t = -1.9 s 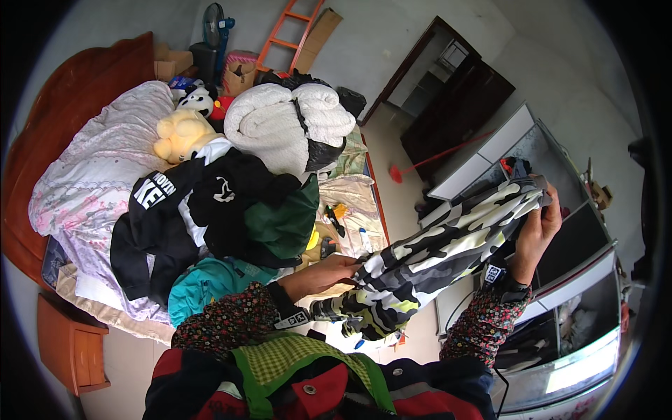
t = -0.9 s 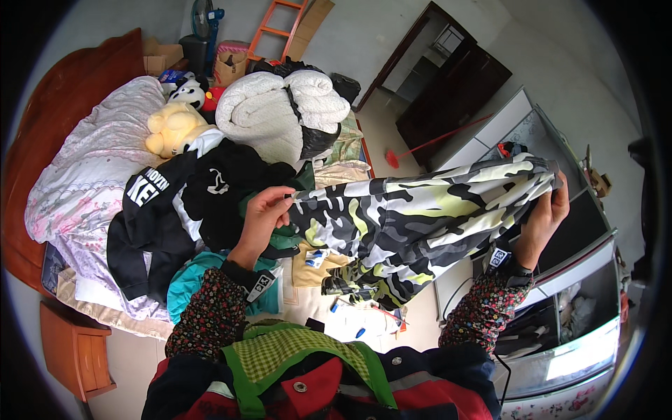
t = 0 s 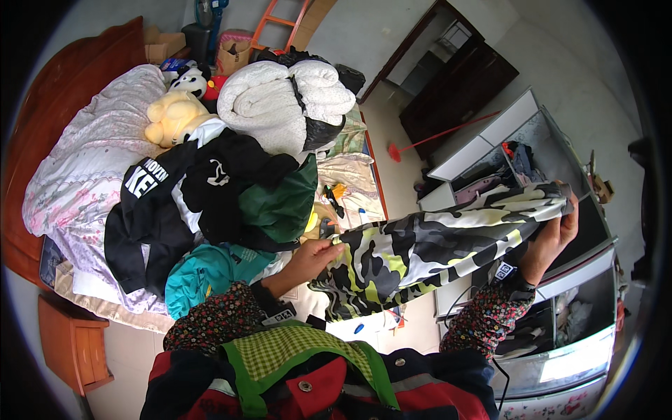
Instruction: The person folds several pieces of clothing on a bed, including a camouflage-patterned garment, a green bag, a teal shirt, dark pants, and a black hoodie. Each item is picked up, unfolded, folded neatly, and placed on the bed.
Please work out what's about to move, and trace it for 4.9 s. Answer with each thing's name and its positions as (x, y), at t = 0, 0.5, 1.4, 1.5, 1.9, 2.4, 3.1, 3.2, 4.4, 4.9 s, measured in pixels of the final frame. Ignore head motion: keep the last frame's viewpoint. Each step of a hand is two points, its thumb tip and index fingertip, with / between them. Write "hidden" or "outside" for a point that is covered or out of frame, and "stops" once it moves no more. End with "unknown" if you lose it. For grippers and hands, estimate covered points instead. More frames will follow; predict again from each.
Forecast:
camouflage pants: (430, 247) (415, 254) (439, 289) (443, 292) (450, 303) (450, 301) (440, 292) (437, 292) (452, 214) (454, 256)
left hand: (340, 254)/(333, 261) (297, 229)/(296, 219) (336, 326)/(348, 321) (342, 324)/(353, 318) (351, 311)/(352, 310) (352, 303)/(358, 284) (339, 321)/(350, 312) (332, 304)/(345, 291) (400, 119)/(405, 118) (425, 173)/(429, 171)
right hand: (556, 198)/(556, 184) (548, 222)/(552, 206) (526, 283)/(557, 241) (532, 285)/(565, 237) (547, 289)/(556, 260) (543, 294)/(561, 259) (537, 278)/(555, 245) (541, 267)/(552, 245) (533, 253)/(536, 239) (522, 277)/(525, 267)

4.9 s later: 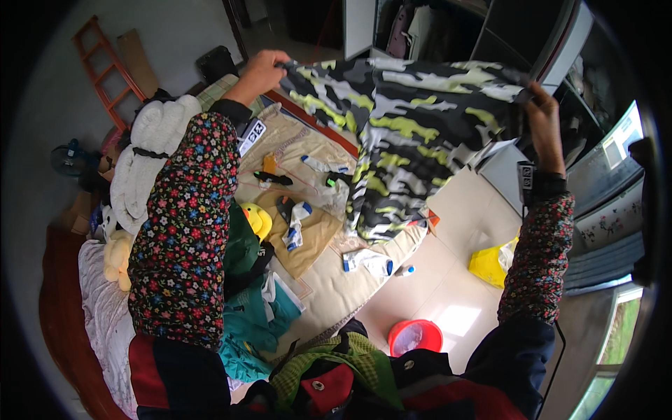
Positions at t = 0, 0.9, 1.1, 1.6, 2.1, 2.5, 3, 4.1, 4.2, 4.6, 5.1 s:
camouflage pants: (404, 131) (318, 247) (312, 254) (306, 250) (323, 250) (326, 250) (321, 251) (329, 256) (328, 256) (326, 244) (337, 240)
left hand: (286, 71)/(291, 64) (245, 224)/(247, 224) (243, 226)/(246, 225) (256, 242)/(258, 242) (293, 306)/(298, 294) (277, 302)/(281, 293) (275, 304)/(281, 294) (281, 331)/(269, 324) (281, 332)/(273, 327) (292, 291)/(296, 291) (280, 287)/(272, 273)
right hand: (520, 95)/(514, 78) (282, 333)/(273, 323) (281, 341)/(270, 329) (360, 247)/(363, 239) (342, 257)/(346, 247) (320, 245)/(320, 238) (312, 266)/(301, 264) (305, 302)/(296, 287) (308, 301)/(300, 283) (323, 301)/(321, 279) (312, 297)/(307, 281)

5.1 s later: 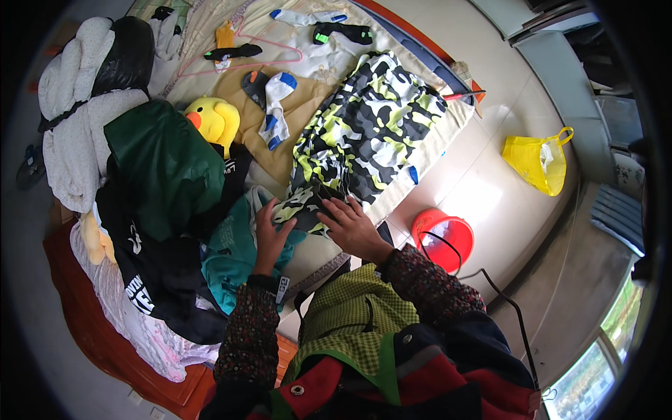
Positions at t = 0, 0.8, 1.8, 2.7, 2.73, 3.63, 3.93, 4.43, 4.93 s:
camouflage pants: (362, 142) (362, 140) (373, 123) (361, 129) (360, 130) (369, 122) (364, 126) (369, 121) (354, 148)
left hand: (291, 221)/(277, 203) (292, 221)/(294, 227) (312, 147)/(303, 131) (321, 175)/(311, 166) (321, 175)/(311, 166) (317, 173)/(307, 165) (320, 164)/(310, 162) (315, 162)/(292, 148) (295, 194)/(281, 179)
right hand: (335, 232)/(324, 211) (327, 203)/(321, 180) (394, 118)/(390, 112) (369, 51)/(370, 49) (369, 49)/(370, 47) (348, 141)/(333, 126) (396, 89)/(395, 69) (349, 200)/(343, 174) (332, 225)/(323, 204)

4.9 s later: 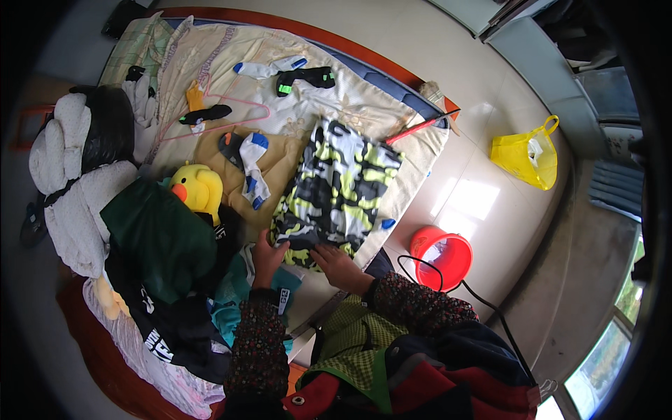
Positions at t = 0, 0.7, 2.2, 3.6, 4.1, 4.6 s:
camouflage pants: (336, 191) (329, 224) (339, 207) (336, 178) (336, 113) (338, 113)
left hand: (287, 243)/(272, 231) (293, 235)/(279, 218) (321, 189)/(318, 168) (344, 219)/(342, 204) (323, 268)/(324, 265) (185, 275)/(164, 275)
right hand: (325, 269)/(313, 251) (342, 258)/(334, 241) (365, 215)/(370, 192) (379, 177)/(364, 152) (351, 148)/(345, 116) (358, 197)/(351, 176)

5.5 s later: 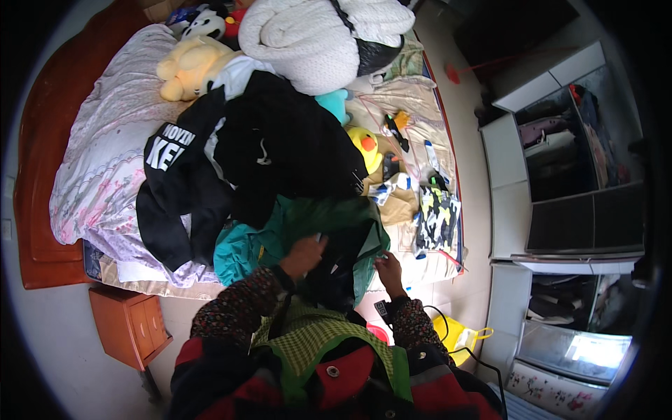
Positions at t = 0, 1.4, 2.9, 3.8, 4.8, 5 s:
green tote bag: (331, 244) (377, 221) (406, 216) (413, 198) (447, 129) (429, 148)
navy blue garment: (338, 262) (310, 78) (439, 143) (195, 124) (245, 147) (255, 152)
left hand: (322, 259)/(325, 237) (203, 17)/(195, 3) (379, 67)/(368, 40) (93, 108)/(96, 74) (178, 158)/(167, 126) (212, 149)/(203, 116)
right hand: (374, 262)/(384, 249) (427, 220)/(426, 211) (446, 200)/(442, 190) (486, 151)/(478, 145) (530, 151)/(528, 141) (505, 178)/(501, 167)

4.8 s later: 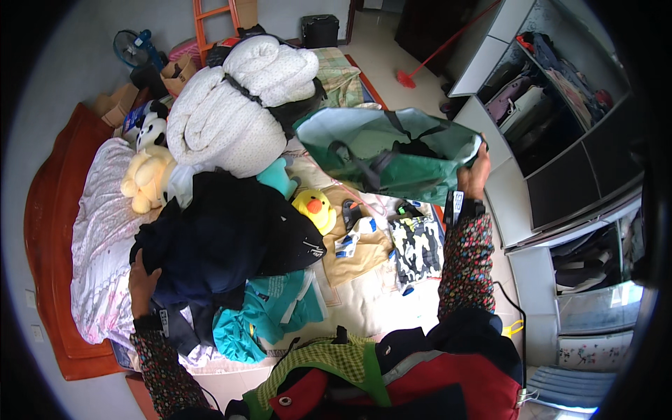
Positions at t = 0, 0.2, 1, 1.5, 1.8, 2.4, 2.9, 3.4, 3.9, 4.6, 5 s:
green tote bag: (391, 155) (379, 183) (369, 232) (371, 238) (361, 244) (351, 246) (355, 248) (337, 262) (312, 274) (319, 270) (332, 277)
bunch of black and gray socks: (381, 251) (381, 251) (381, 251) (381, 251) (381, 251) (351, 270) (433, 249) (448, 271) (359, 236) stops
black and white sock: hidden hidden hidden hidden hidden hidden (361, 258) (361, 258) hidden hidden (338, 308)
left hand: (155, 268)/(138, 245) (174, 259)/(157, 236) (329, 241)/(322, 241) (321, 247)/(316, 247) (320, 273)/(316, 269) (324, 293)/(321, 290) (325, 282)/(325, 277) (279, 275)/(282, 268) (263, 293)/(269, 281) (280, 306)/(284, 295) (281, 306)/(285, 294)
right hand: (483, 142)/(478, 132) (467, 184)/(460, 173) (400, 272)/(401, 265) (398, 274)/(400, 269) (390, 266)/(388, 253) (348, 264)/(345, 255) (438, 251)/(444, 240) (461, 268)/(466, 261) (347, 311)/(337, 310) (316, 297)/(311, 287) (349, 308)/(342, 296)

